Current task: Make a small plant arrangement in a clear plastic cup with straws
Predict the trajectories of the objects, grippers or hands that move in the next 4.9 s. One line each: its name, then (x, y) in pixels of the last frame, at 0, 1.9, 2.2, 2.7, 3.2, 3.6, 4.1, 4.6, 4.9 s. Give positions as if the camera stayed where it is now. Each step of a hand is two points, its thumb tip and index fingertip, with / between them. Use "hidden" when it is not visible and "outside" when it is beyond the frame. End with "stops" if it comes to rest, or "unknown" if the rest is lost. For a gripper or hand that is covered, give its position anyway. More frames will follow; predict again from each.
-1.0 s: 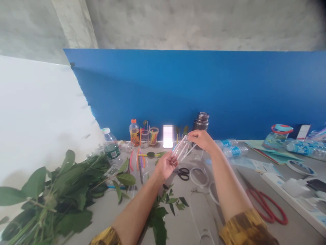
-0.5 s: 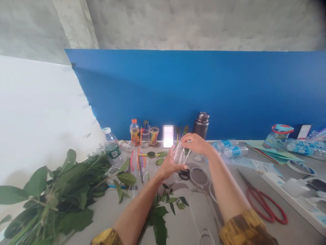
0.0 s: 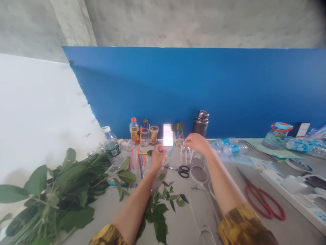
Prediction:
long white straw: hidden hidden hidden (141, 155) (154, 149) (163, 148) (183, 172) (184, 177) (184, 180)
right hand: (186, 144)/(185, 146) (158, 178)/(158, 179) (157, 180)/(158, 181) (157, 179)/(158, 181) (156, 163)/(157, 169) (160, 158)/(161, 164) (190, 154)/(190, 159) (193, 141)/(191, 143) (188, 146)/(186, 148)

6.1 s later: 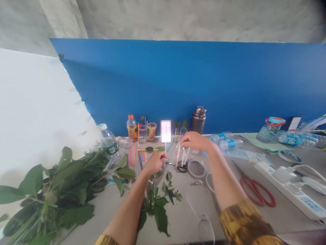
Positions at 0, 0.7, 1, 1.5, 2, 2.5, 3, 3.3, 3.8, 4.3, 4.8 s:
clear plastic cup with short straws attached: (181, 153) (183, 147) (182, 147) (182, 148) (182, 147) (182, 147) stops
long white straw: (166, 152) (174, 131) (178, 132) (178, 133) (181, 133) (177, 133) (176, 132) (177, 131) (173, 132) (175, 130) (178, 129)
left hand: (166, 159)/(166, 161) (172, 153)/(172, 153) (173, 153)/(173, 152) (174, 154)/(173, 153) (174, 154)/(174, 155) (174, 154)/(174, 155) (174, 153)/(173, 154) (173, 152)/(173, 153) (173, 151)/(168, 153) (173, 151)/(172, 149) (173, 151)/(173, 149)
right hand: (183, 145)/(182, 148) (186, 138)/(185, 141) (186, 138)/(185, 141) (185, 138)/(184, 141) (184, 138)/(183, 141) (184, 137)/(183, 140) (184, 137)/(183, 139) (184, 136)/(182, 138) stops

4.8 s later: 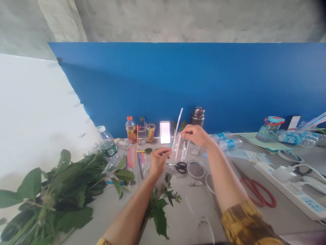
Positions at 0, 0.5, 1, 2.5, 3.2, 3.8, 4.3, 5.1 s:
long white straw: (177, 129) (176, 130) (176, 129) (175, 125) (180, 130) (184, 132) stops

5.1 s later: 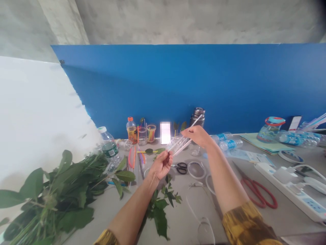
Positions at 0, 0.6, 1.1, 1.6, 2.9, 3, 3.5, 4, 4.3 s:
clear plastic cup with short straws attached: (178, 145) (179, 145) (178, 143) (177, 142) (169, 137) (170, 136) (176, 141) stops
long white straw: (186, 133) (186, 132) (187, 131) (186, 129) (167, 122) (168, 123) (178, 127) (180, 129) (180, 129)
right hand: (180, 133)/(183, 138) (181, 131)/(183, 137) (181, 131)/(182, 136) (179, 131)/(182, 137) (165, 149)/(168, 142) (165, 149)/(170, 141) (168, 148)/(175, 143) stops

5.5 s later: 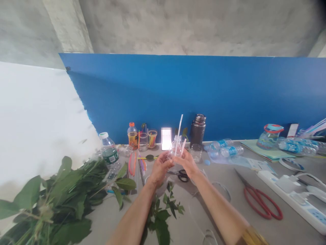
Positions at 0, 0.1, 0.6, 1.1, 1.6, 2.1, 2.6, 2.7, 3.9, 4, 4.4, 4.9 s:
left hand: (173, 160)/(170, 152) (170, 158)/(169, 153) (169, 156)/(170, 158) (171, 158)/(171, 159) (171, 158)/(171, 159) (171, 158)/(172, 159) (170, 156)/(171, 158) (170, 156)/(171, 158) (168, 156)/(170, 157) (168, 157)/(170, 157) stops
right hand: (173, 156)/(173, 149) (173, 156)/(173, 149) (174, 157)/(173, 149) (177, 153)/(175, 148) (177, 153)/(175, 147) (177, 153)/(175, 148) (174, 155)/(176, 142) (175, 155)/(176, 142) (170, 159)/(171, 153) (170, 160)/(171, 154) (172, 157)/(172, 152) (179, 152)/(177, 144)

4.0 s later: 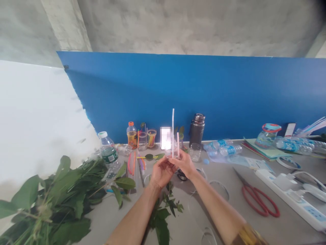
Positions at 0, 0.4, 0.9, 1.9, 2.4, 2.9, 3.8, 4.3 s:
clear plastic cup with short straws attached: (172, 146) (174, 146) (173, 147) (180, 150) (184, 157) stops
long white straw: (173, 133) (177, 132) (175, 135) (186, 142) (181, 148) stops
right hand: (169, 159)/(170, 153) (171, 157)/(171, 152) (178, 151)/(176, 143) (189, 140)/(187, 142) (186, 147)/(184, 148) stops

